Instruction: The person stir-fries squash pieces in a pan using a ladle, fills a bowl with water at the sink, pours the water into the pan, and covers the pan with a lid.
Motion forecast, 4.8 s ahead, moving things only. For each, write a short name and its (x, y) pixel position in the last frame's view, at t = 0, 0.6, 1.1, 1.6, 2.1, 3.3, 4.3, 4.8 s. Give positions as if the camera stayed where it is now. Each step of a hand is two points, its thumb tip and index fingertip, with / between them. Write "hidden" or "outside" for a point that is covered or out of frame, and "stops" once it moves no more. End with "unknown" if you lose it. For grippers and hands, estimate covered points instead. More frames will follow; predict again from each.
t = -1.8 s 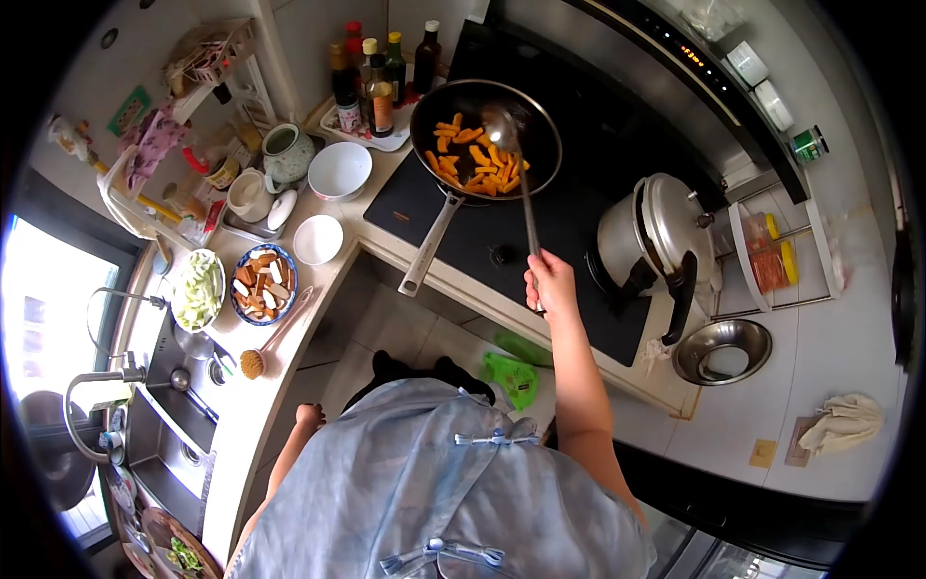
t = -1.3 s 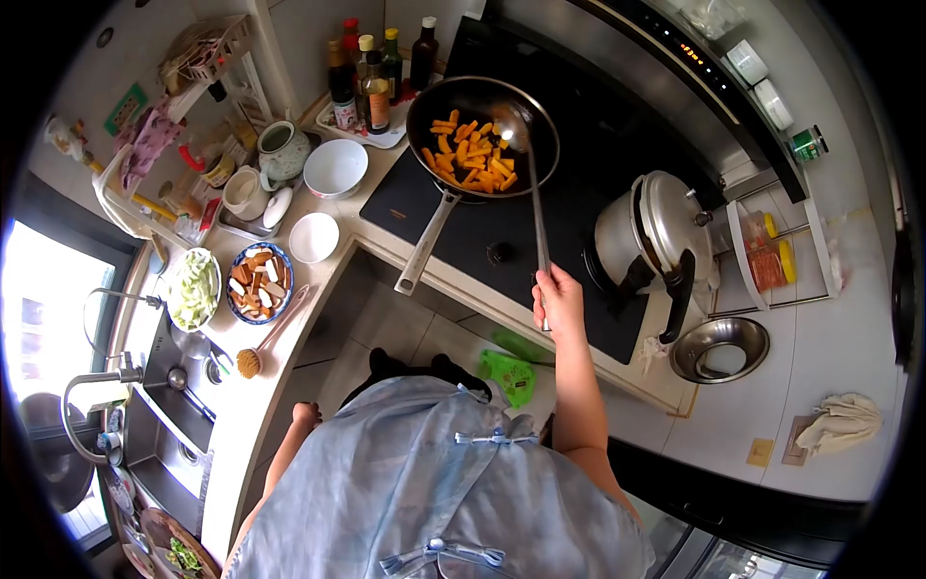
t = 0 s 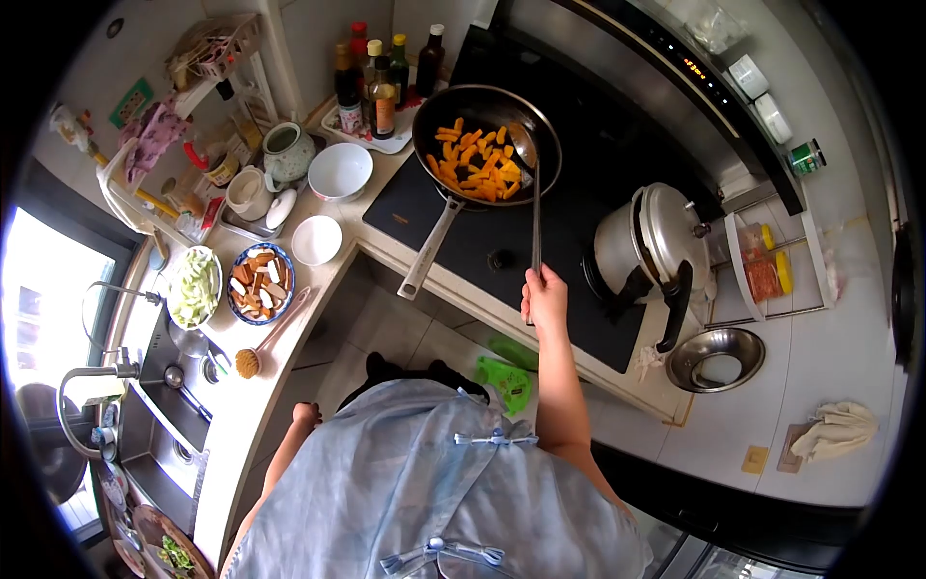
long steel ladle: (537, 195) (522, 195) (552, 197) (549, 204) (493, 184) (531, 208) (558, 195) (538, 184)
right hand: (528, 269)/(523, 272) (532, 287)/(525, 284) (551, 286)/(542, 278) (540, 273)/(533, 277) (520, 246)/(522, 254) (584, 291)/(586, 298) (603, 261)/(604, 251) (537, 239)/(535, 243)

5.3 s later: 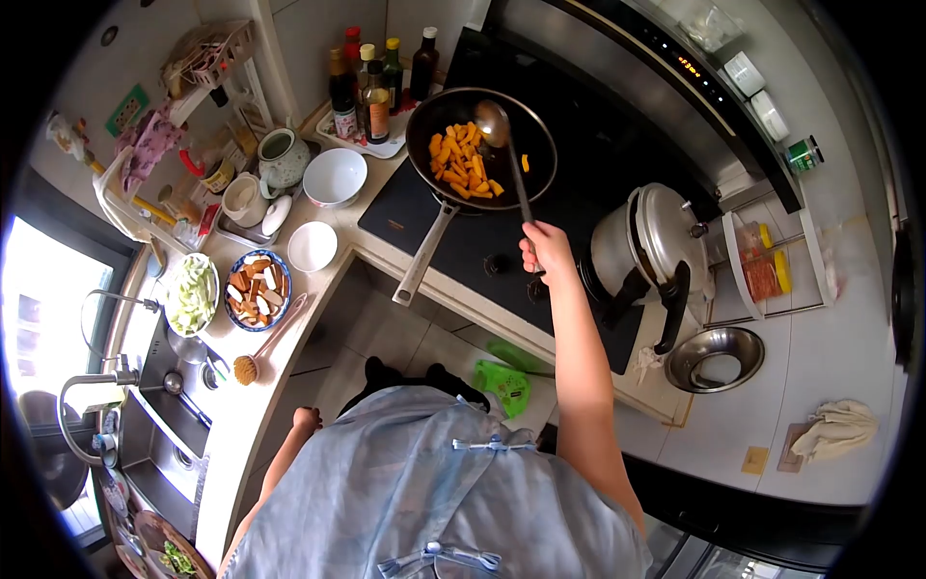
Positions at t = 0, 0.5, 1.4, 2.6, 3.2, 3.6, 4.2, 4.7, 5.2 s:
long steel ladle: (517, 174) (543, 192) (516, 213) (519, 179) (507, 185) (509, 197) stops
right hand: (526, 226)/(526, 235) (598, 266)/(601, 242) (564, 290)/(563, 296) (525, 240)/(533, 232) (524, 251)/(530, 243) (500, 276)/(504, 252) (494, 270)/(506, 258) (492, 271)/(506, 256) (519, 258)/(544, 235)

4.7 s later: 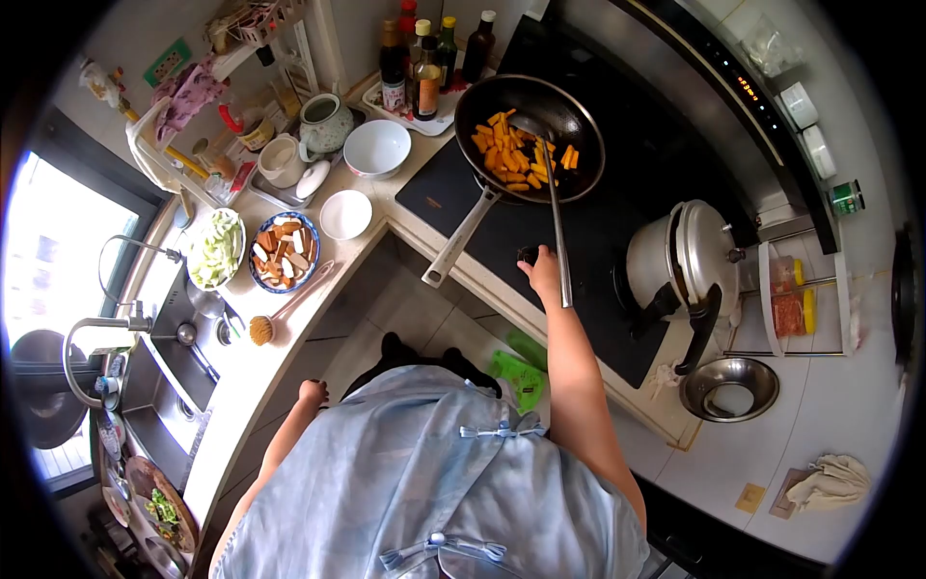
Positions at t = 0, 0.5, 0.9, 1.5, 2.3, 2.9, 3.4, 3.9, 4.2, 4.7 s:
long steel ladle: (553, 191) (553, 191) (569, 185) (574, 206) (583, 194) (587, 214) (568, 224) (576, 228) (577, 230) (566, 227)
left hand: (325, 383)/(326, 385) (370, 297)/(376, 300) (454, 241)/(460, 255) (469, 249)/(462, 264) (469, 262)/(461, 276) (469, 268)/(458, 279) stops
right hand: (525, 264)/(541, 251) (556, 254)/(584, 235) (569, 270)/(578, 248) (599, 296)/(597, 276) (589, 268)/(595, 250) (588, 302)/(590, 283) (569, 309)/(575, 291) (580, 313)/(580, 301) (588, 308)/(585, 313) (580, 315)/(576, 318)

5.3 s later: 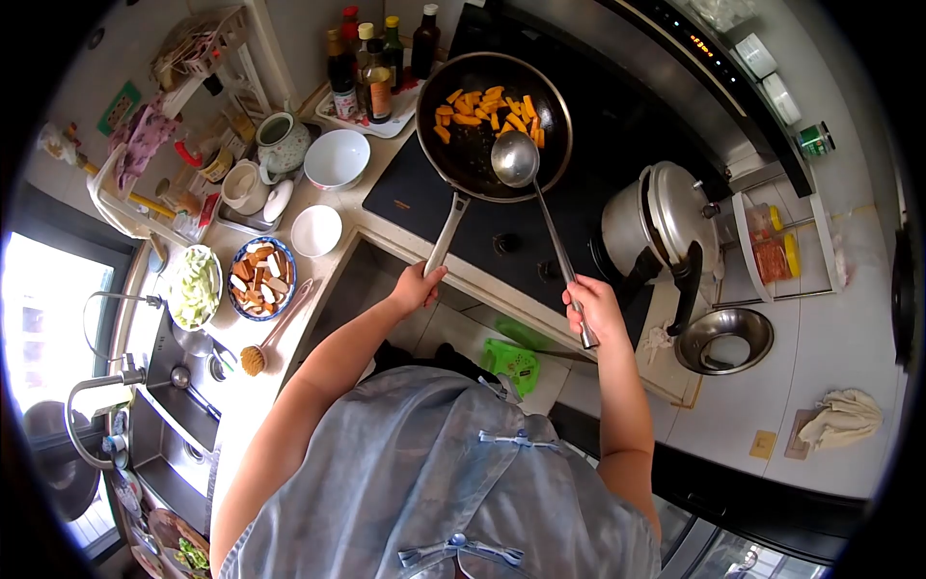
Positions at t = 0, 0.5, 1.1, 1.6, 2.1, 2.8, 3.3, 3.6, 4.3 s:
long steel ladle: (546, 210) (527, 204) (520, 189) (404, 184) (271, 281) (291, 256) (536, 189) (539, 198) (520, 206)
black frying pan with steel handle: (493, 127) (495, 128) (489, 128) (473, 127) (466, 132) (471, 131) (482, 129) stops
left hand: (446, 268)/(438, 280) (447, 267)/(438, 279) (448, 252)/(442, 267) (441, 250)/(443, 260) (439, 255)/(443, 264) (436, 253)/(444, 261) (439, 252)/(443, 262) (444, 257)/(447, 265) (444, 258)/(447, 267)
right hand: (570, 284)/(567, 294) (571, 275)/(554, 272) (570, 270)/(549, 263) (497, 266)/(470, 265) (348, 326)/(361, 334) (401, 305)/(386, 315) (567, 270)/(563, 278) (563, 278)/(562, 289) (552, 281)/(553, 290)

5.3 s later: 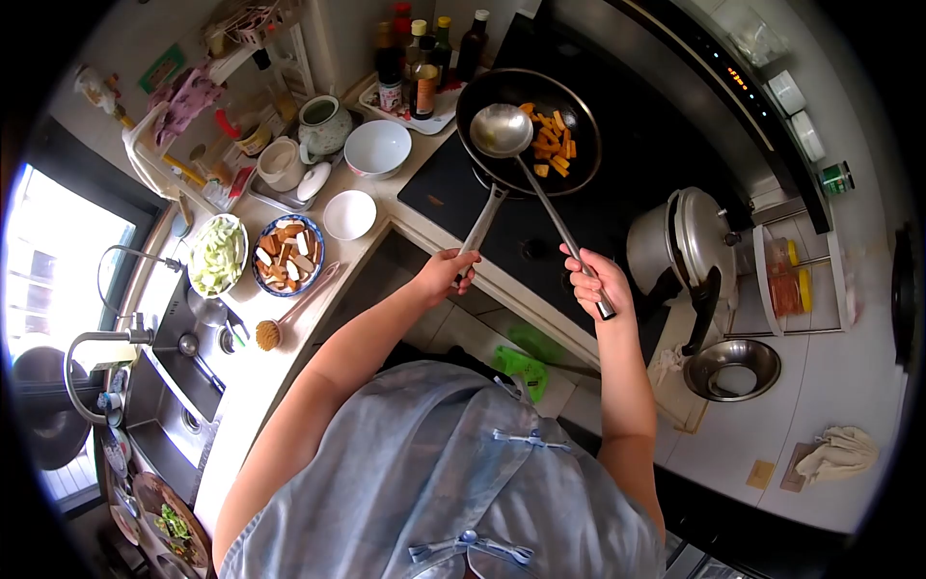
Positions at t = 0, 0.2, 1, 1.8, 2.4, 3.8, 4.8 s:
long steel ladle: (538, 188) (518, 169) (296, 265) (519, 174) (552, 203) (433, 188) (325, 239)
right hand: (586, 250)/(568, 250) (581, 248)/(557, 243) (393, 331)/(385, 302) (569, 277)/(554, 278) (572, 280)/(571, 288) (513, 262)/(491, 259) (416, 304)/(397, 309)

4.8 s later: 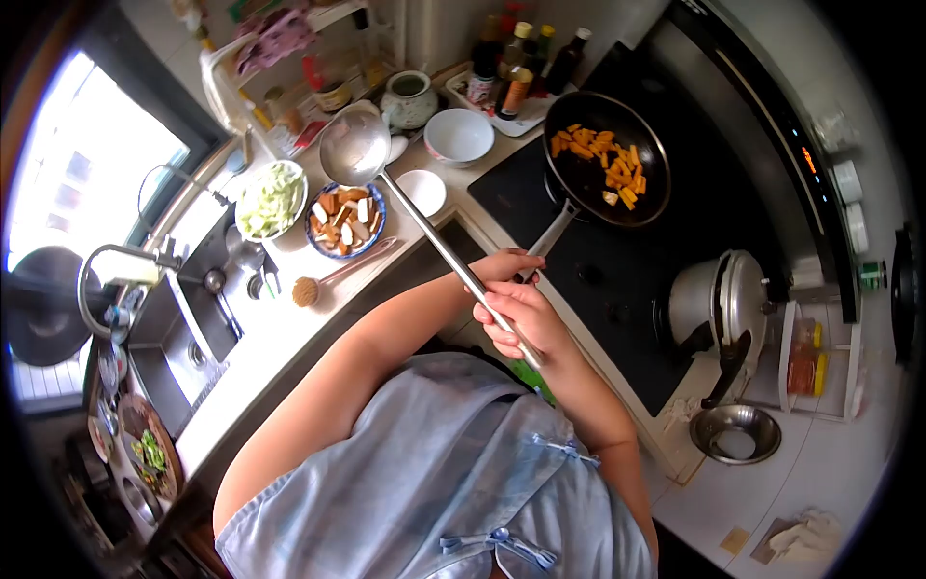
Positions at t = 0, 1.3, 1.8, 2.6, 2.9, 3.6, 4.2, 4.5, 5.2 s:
long steel ladle: (412, 211) (742, 302) (745, 330) (744, 336) (741, 332) (747, 324) (746, 317) (729, 281) (690, 250)
black frying pan with steel handle: (606, 159) (649, 167) (628, 193) (630, 214) (636, 205) (641, 194) (643, 184) (635, 170) (618, 164)
left hand: (543, 262)/(539, 270) (576, 229)/(556, 229) (484, 277)/(475, 273) (486, 273)/(458, 271) (504, 277)/(503, 274) (555, 253)/(533, 253) (542, 249)/(528, 248) (560, 242)/(548, 236) (547, 253)/(544, 249)
right hand: (489, 299)/(468, 299) (702, 394)/(700, 372) (691, 421)/(692, 402) (681, 429)/(685, 404) (678, 427)/(680, 405) (692, 406)/(693, 384) (692, 397)/(693, 377) (686, 366)/(685, 346) (655, 329)/(654, 313)

